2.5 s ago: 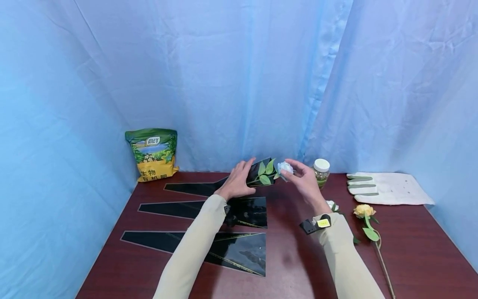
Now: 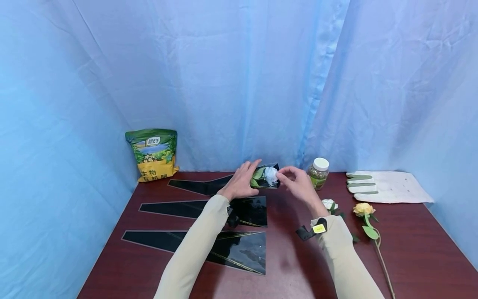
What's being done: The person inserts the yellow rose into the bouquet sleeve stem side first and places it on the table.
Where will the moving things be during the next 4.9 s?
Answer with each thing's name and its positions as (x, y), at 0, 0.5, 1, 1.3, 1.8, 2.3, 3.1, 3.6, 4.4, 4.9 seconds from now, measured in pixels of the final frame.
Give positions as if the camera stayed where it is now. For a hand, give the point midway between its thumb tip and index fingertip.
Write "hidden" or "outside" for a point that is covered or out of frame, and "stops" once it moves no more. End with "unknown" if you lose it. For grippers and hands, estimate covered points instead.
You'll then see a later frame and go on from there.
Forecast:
light blue rose: (264, 175) (261, 176) (257, 178) (256, 178) (250, 181) (245, 182) stops
black bouquet sleeve: (221, 184) (220, 183) (219, 182) (217, 182) (213, 182) (207, 188) stops
left hand: (264, 174) (262, 174) (262, 175) (260, 175) (254, 178) (245, 181) (240, 180) (241, 191) (248, 222) (248, 224)
right hand: (281, 173) (280, 173) (273, 175) (269, 177) (271, 189) (268, 190) (272, 194) (274, 207) (270, 218) (268, 215)

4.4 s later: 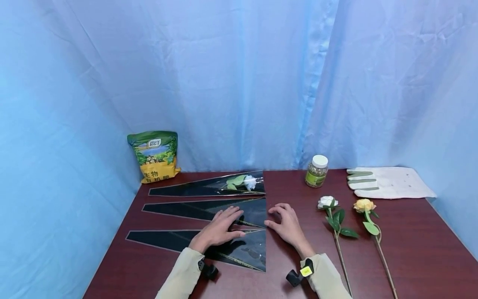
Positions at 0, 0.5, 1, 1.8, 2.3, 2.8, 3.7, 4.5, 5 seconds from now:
black bouquet sleeve: (205, 210) (205, 210) (206, 208) (208, 205) (212, 202) (210, 203) (210, 203) (206, 203) (203, 206)
left hand: (248, 220) (249, 223) (249, 224) (262, 210) (262, 207) (254, 209) (256, 211) (256, 208) (255, 207)
right hand: (270, 216) (269, 214) (265, 211) (270, 202) (269, 198) (268, 198) (260, 201) (266, 201) (270, 204)

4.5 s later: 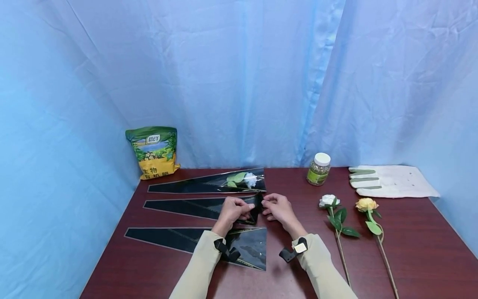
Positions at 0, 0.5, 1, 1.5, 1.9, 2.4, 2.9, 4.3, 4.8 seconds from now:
right hand: (266, 200) (271, 202) (272, 205) (271, 204) (269, 203) (278, 198) (318, 209) (339, 240) (339, 242)

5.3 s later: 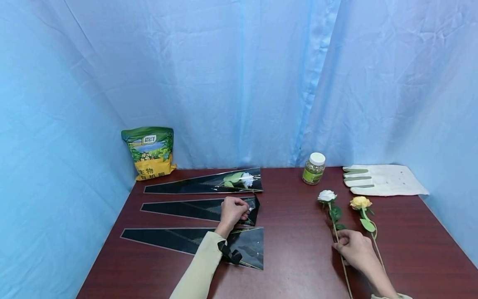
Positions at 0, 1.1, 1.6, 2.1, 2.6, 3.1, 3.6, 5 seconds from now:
white rose: (334, 226) (343, 213) (343, 210) (345, 203) (340, 200) (332, 197) (322, 196) (306, 192)
right hand: (337, 238) (336, 223) (334, 213) (331, 205) (326, 201) (320, 197) (310, 194) (296, 192)

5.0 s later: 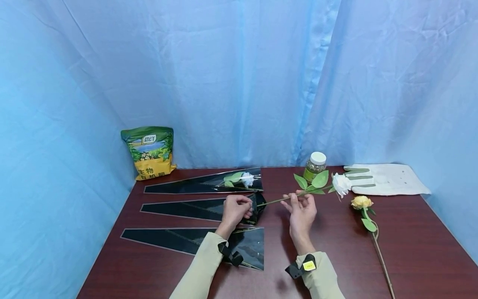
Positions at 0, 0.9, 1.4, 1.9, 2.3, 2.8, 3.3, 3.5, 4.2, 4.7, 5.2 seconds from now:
white rose: (307, 192) (294, 197) (291, 199) (291, 199) (287, 199) (286, 199) (285, 196) (286, 197) (282, 197) (281, 196) (277, 199)
right hand: (296, 192) (282, 196) (279, 196) (279, 197) (275, 198) (284, 194) (289, 189) (290, 190) (286, 197) (283, 195) (278, 199)

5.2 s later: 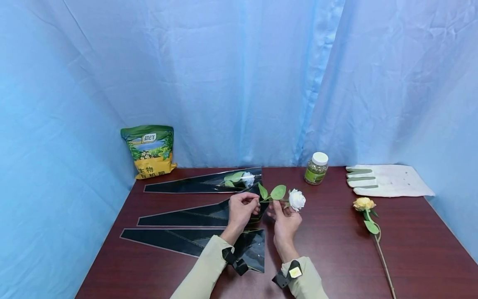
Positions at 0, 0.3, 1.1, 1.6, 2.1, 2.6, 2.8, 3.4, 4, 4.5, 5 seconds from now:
left hand: (263, 197) (264, 197) (264, 195) (265, 195) (263, 194) (264, 194) (264, 194) (266, 196) (251, 185) (258, 205) (254, 198)
right hand: (279, 199) (278, 200) (278, 201) (275, 202) (282, 200) (279, 201) (279, 200) (275, 201) (279, 199) (281, 198) (287, 193)

